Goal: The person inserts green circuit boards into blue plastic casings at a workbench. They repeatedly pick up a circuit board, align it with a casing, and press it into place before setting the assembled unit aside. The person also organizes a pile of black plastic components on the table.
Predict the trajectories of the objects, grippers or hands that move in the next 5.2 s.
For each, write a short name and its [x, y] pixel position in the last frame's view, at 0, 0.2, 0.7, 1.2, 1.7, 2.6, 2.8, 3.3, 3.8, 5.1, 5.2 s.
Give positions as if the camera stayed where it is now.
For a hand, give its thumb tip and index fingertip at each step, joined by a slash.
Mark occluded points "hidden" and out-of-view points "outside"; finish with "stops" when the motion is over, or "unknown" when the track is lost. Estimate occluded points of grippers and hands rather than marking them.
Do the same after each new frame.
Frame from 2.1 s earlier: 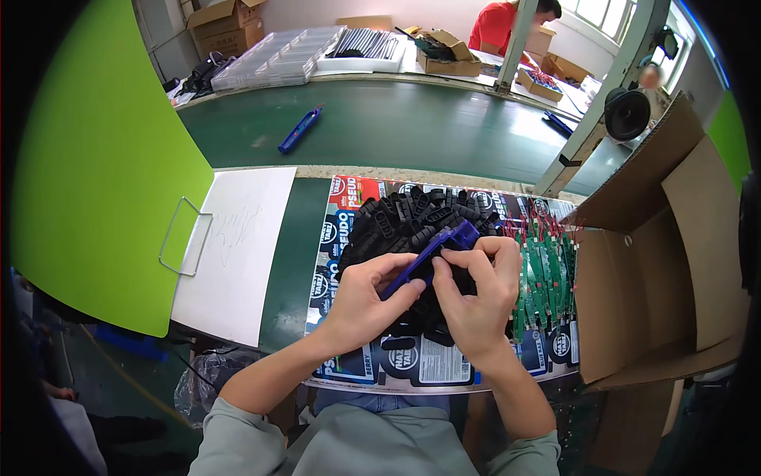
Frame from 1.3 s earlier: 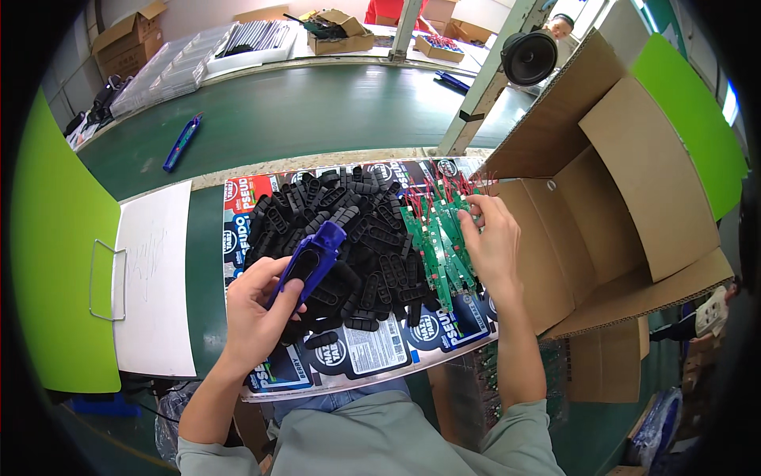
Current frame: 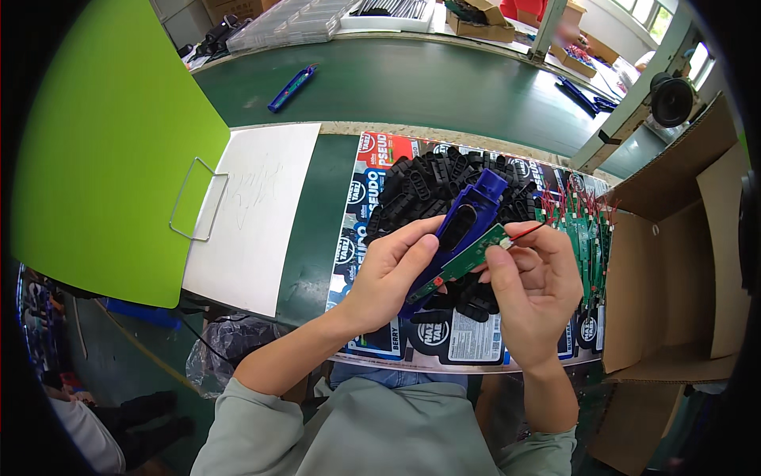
blue plastic casing: [458, 236] [459, 235] [464, 242] [463, 240] [461, 233] [378, 96] [390, 86] [378, 94] [366, 88] [314, 92] [314, 92]
blue plastic casing: [577, 96] [577, 96] [577, 96] [577, 96] [577, 96] [577, 96] [577, 96] [577, 96] [577, 96] [565, 77] [570, 88]
green circuit board with red wires: [461, 263] [456, 263] [452, 261] [462, 240] [457, 234] [377, 92] [389, 87] [376, 95] [367, 88] [314, 91] [314, 91]
black plastic button insert: hidden hidden hidden hidden hidden hidden hidden [481, 237] [483, 228] [472, 238] [464, 238]
left hand: [431, 238]/[452, 220] [432, 237]/[454, 221] [439, 242]/[462, 224] [454, 258]/[466, 227] [450, 259]/[463, 226] [377, 95]/[375, 83] [383, 89]/[383, 81] [375, 92]/[376, 86] [363, 88]/[361, 78] [532, 115]/[528, 109] [522, 128]/[518, 120]
right hand: [492, 253]/[507, 222] [482, 256]/[494, 227] [478, 251]/[485, 228] [478, 237]/[506, 209] [470, 230]/[511, 189] [477, 234]/[492, 199] [483, 237]/[496, 212] [475, 247]/[493, 230] [477, 238]/[495, 224] [478, 253]/[481, 235] [467, 254]/[478, 234]

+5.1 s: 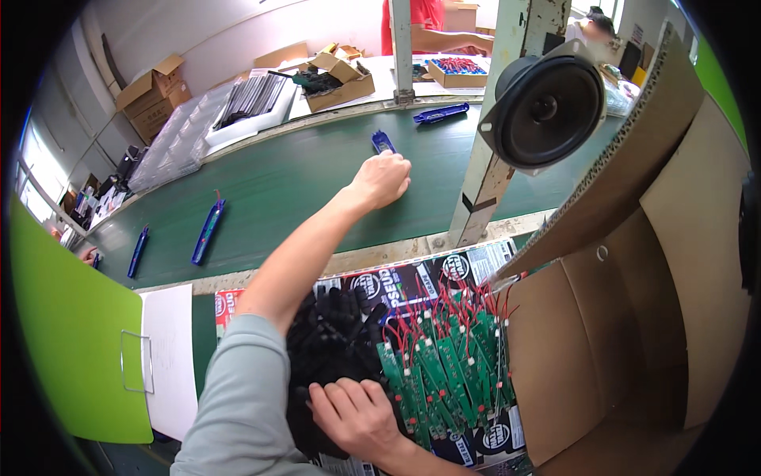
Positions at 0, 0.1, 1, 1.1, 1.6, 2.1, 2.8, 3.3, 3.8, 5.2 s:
blue plastic casing: [384, 149] [379, 173] [287, 254] [235, 333] [170, 465] [173, 463] outside outside outside [197, 472]
green circuit board with red wires: hidden hidden hidden hidden hidden hidden hidden [485, 364] [486, 370] [278, 439]
black plastic button insert: [309, 394] [306, 391] [333, 371] [346, 365] [345, 357] [287, 382] [298, 396] [271, 379] [280, 385] [298, 394]
left hand: [404, 182]/[399, 175] [392, 206]/[385, 199] [339, 235]/[332, 205] [317, 269]/[312, 230] [276, 375]/[274, 343] [277, 385]/[279, 355] [278, 396]/[275, 385] [267, 396]/[270, 375] [274, 401]/[279, 382] [280, 412]/[300, 382]
right hand: [319, 405]/[319, 388] [317, 401]/[318, 385] [340, 376]/[346, 363] [348, 369]/[355, 359] [357, 358]/[363, 350] [307, 384]/[305, 378] [304, 384]/[331, 361] [475, 357]/[487, 340] [480, 361]/[492, 344] [295, 432]/[297, 418]

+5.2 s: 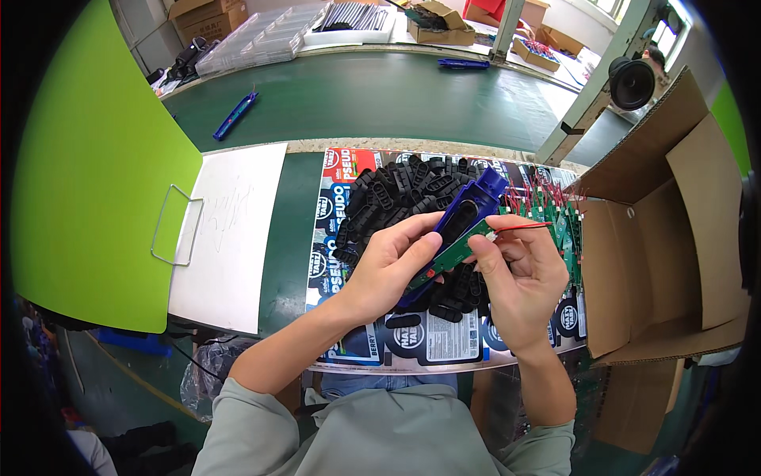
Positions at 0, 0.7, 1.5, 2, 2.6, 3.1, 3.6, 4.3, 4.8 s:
blue plastic casing: [455, 230] [462, 240] [466, 234] [463, 234] [344, 144] [329, 107] [315, 100] [275, 111] [275, 111]
blue plastic casing: [464, 64] [464, 64] [464, 64] [464, 64] [464, 64] [464, 64] [464, 64] [464, 64] [410, 27]
green circuit board with red wires: [453, 253] [459, 242] [462, 236] [458, 236] [344, 140] [330, 102] [317, 95] [276, 110] [276, 110]
black plastic button insert: hidden hidden hidden hidden [488, 258] [490, 259] [502, 233] [513, 251] [517, 247]
left hand: [437, 238]/[453, 215] [444, 248]/[459, 223] [446, 253]/[456, 222] [441, 253]/[454, 223] [339, 147]/[348, 133] [322, 108]/[329, 100] [305, 101]/[310, 95] [314, 83]/[313, 76] [383, 74]/[381, 63]
right hand: [474, 242]/[485, 223] [471, 228]/[490, 206] [468, 221]/[497, 189] [463, 220]/[494, 188] [481, 263]/[486, 250] [498, 250]/[496, 245] [511, 224]/[509, 217] [524, 242]/[521, 232] [525, 244]/[523, 231]

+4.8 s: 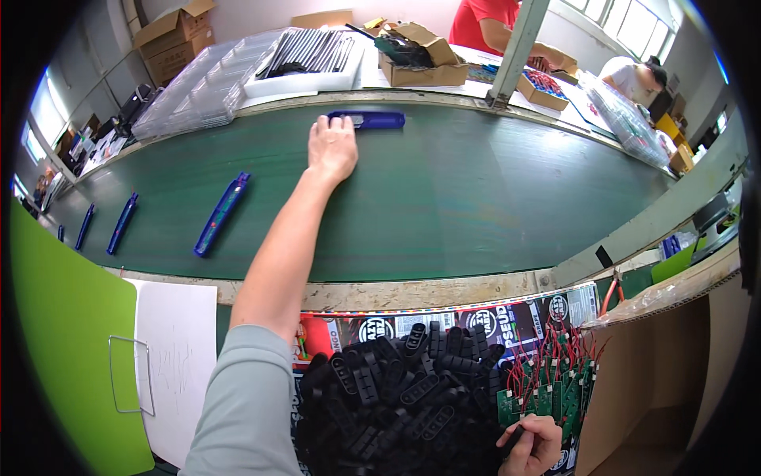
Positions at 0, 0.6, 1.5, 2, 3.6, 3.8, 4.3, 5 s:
blue plastic casing: [366, 120] [342, 145] outside outside outside outside outside [369, 474]
green circuit board with red wires: hidden hidden hidden hidden hidden hidden [558, 398] [547, 461]
black plastic button insert: [511, 441] [503, 441] [511, 408] [495, 449] [388, 462] [404, 468] [373, 441] [376, 434]
left hand: [347, 137]/[344, 120] [336, 150]/[338, 121] [399, 362]/[390, 307] outside [370, 455]/[372, 443] [378, 461]/[381, 451] [364, 460]/[368, 434] [364, 457]/[377, 422]
right hand: [522, 437]/[523, 419] [517, 433]/[516, 418] [515, 409]/[512, 392] [515, 442]/[498, 441] [405, 465]/[446, 456] outside/[451, 446] [557, 386]/[562, 381] [554, 454]/[573, 432]

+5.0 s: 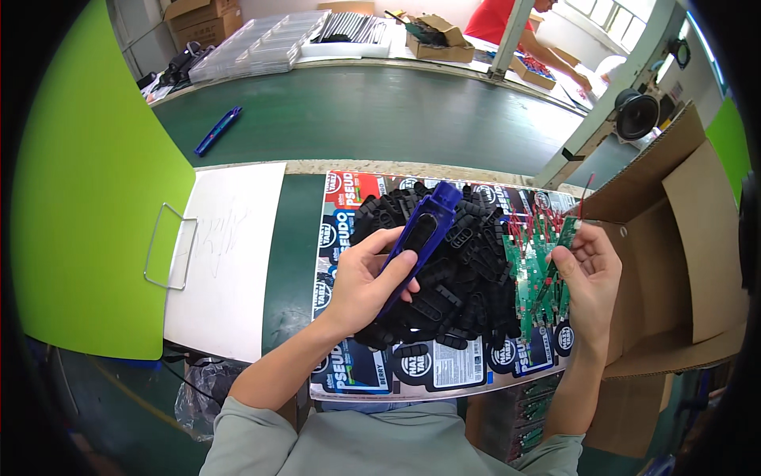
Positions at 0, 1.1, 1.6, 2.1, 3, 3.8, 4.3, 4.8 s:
blue plastic casing: [422, 238] [414, 232] [411, 242] [426, 236] [363, 139] [367, 119] [347, 117] [347, 117]
green circuit board with red wires: [554, 262] [404, 259] [406, 257] [422, 239] [362, 136] [367, 119] [347, 117] [347, 117]
left hand: [411, 253]/[418, 232] [396, 238]/[417, 218] [398, 241]/[421, 224] [415, 262]/[424, 230] [356, 147]/[357, 129] [357, 123]/[355, 118] [428, 253]/[439, 230] [334, 381]/[335, 373]
right hand: [556, 247]/[564, 229] [435, 251]/[442, 224] [433, 245]/[438, 217] [434, 238]/[466, 197] [466, 268]/[465, 246] [457, 280]/[460, 258] [466, 270]/[468, 251] [466, 264]/[469, 246]

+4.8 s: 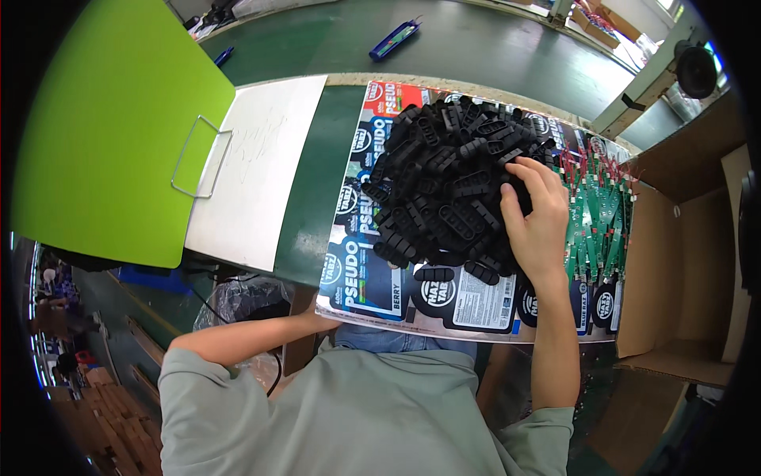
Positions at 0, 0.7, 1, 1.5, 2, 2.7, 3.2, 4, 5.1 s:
left hand: [354, 310]/[358, 302] [359, 305]/[361, 296] [359, 308]/[361, 299] [363, 312]/[366, 299] [414, 375]/[448, 355] [468, 277]/[491, 248] [457, 285]/[484, 245] [430, 268]/[459, 185] [423, 244]/[422, 147]
right hand: [509, 188]/[513, 169] [507, 193]/[512, 173] [505, 193]/[510, 174] [505, 198]/[510, 173] [511, 191]/[517, 169] [511, 190]/[522, 177] [514, 192]/[526, 178] [525, 181]/[535, 173] [441, 268]/[476, 201]

